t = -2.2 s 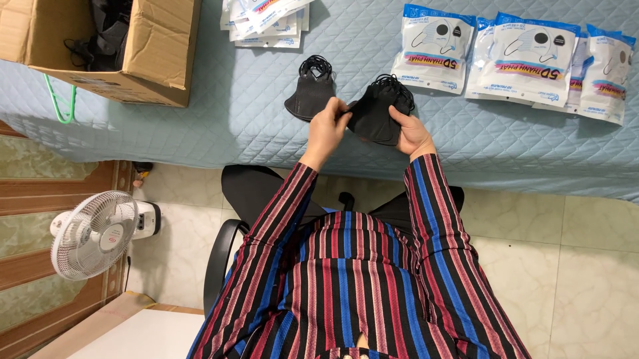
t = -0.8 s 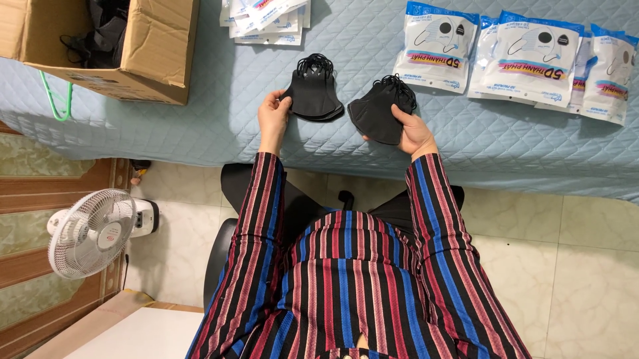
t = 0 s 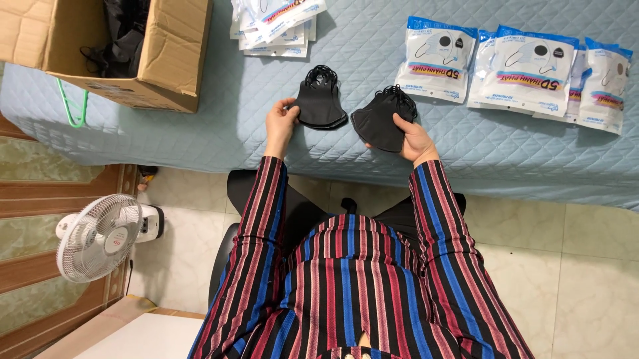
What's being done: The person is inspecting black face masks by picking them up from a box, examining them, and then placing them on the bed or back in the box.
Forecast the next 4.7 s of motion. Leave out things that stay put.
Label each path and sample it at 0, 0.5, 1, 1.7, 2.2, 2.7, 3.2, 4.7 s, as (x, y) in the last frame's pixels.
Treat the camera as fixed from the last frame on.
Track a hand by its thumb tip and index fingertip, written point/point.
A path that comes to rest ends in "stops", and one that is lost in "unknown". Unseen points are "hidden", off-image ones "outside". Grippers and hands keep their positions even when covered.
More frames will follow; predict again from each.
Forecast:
left hand: (298, 108)/(295, 100) (299, 106)/(297, 101) (331, 117)/(321, 85) (345, 134)/(337, 91) (328, 134)/(307, 87) (326, 131)/(305, 88) (327, 129)/(301, 88) (371, 133)/(361, 109)

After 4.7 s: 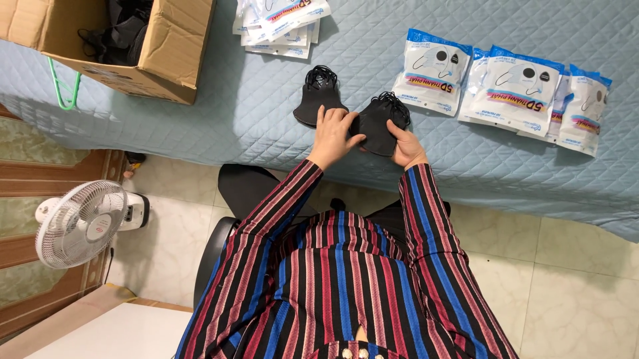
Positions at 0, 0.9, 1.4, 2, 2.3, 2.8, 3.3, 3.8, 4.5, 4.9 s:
black face mask: hidden hidden hidden (367, 124) (338, 96) (319, 97) (320, 102) stops
left hand: (365, 138)/(356, 113) (359, 135)/(352, 116) (359, 137)/(350, 123) (341, 125)/(345, 117) (315, 96)/(317, 84) (297, 106)/(296, 96) (297, 108)/(298, 96) (300, 109)/(291, 96) (346, 120)/(335, 88) (346, 125)/(335, 90)

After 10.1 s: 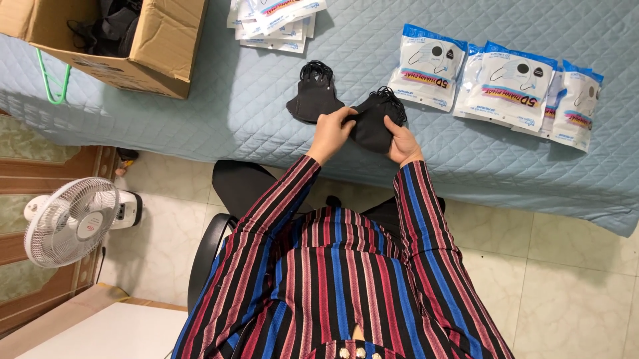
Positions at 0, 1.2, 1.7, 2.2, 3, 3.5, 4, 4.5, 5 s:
black face mask: (371, 120) (317, 94) (311, 96) (311, 98) (311, 96) (311, 96) (311, 96) (311, 96) hidden
black face mask: hidden hidden hidden hidden hidden hidden hidden (372, 120) (323, 73)
left hand: (353, 122)/(356, 113) (297, 98)/(297, 89) (288, 99)/(289, 94) (311, 111)/(291, 81) (318, 123)/(291, 83) (331, 114)/(312, 83) (363, 130)/(351, 100) (358, 123)/(352, 117) (302, 75)/(300, 70)
right hand: (386, 117)/(374, 110) (383, 113)/(366, 109) (382, 111)/(364, 109) (382, 111)/(364, 108) (382, 111)/(363, 109) (391, 106)/(365, 106) (389, 109)/(363, 109) (390, 112)/(371, 108) (389, 105)/(364, 110)

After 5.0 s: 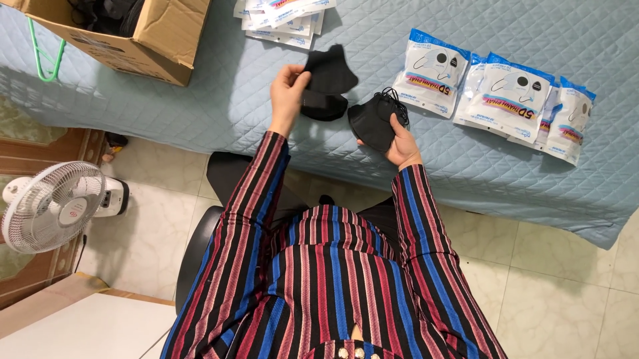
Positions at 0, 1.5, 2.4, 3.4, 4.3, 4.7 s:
black face mask: (329, 72) (321, 92) (311, 90) stops
left hand: (308, 73)/(307, 67) (319, 120)/(298, 71) (344, 110)/(348, 88) (360, 129)/(354, 107) (359, 133)/(357, 112) (357, 132)/(354, 116)

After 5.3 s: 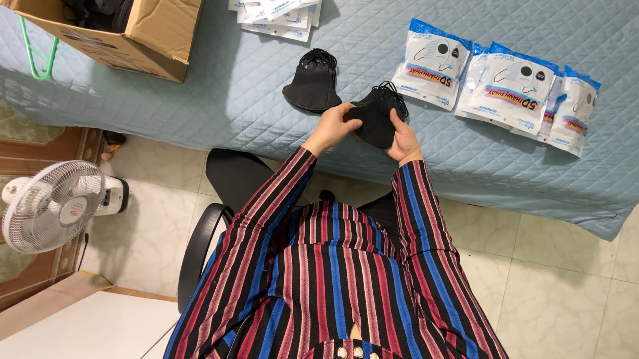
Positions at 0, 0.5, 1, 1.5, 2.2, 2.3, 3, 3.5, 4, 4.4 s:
black face mask: (370, 116) (338, 71) (311, 72) (314, 79) (315, 88) (315, 89) (324, 85) (311, 86) stops
left hand: (361, 124)/(358, 110) (319, 74)/(318, 61) (290, 67)/(295, 58) (294, 87)/(293, 77) (294, 97)/(292, 83) (296, 98)/(291, 84) (320, 81)/(323, 69) (359, 131)/(361, 102) (359, 132)/(360, 103) (357, 132)/(358, 108)

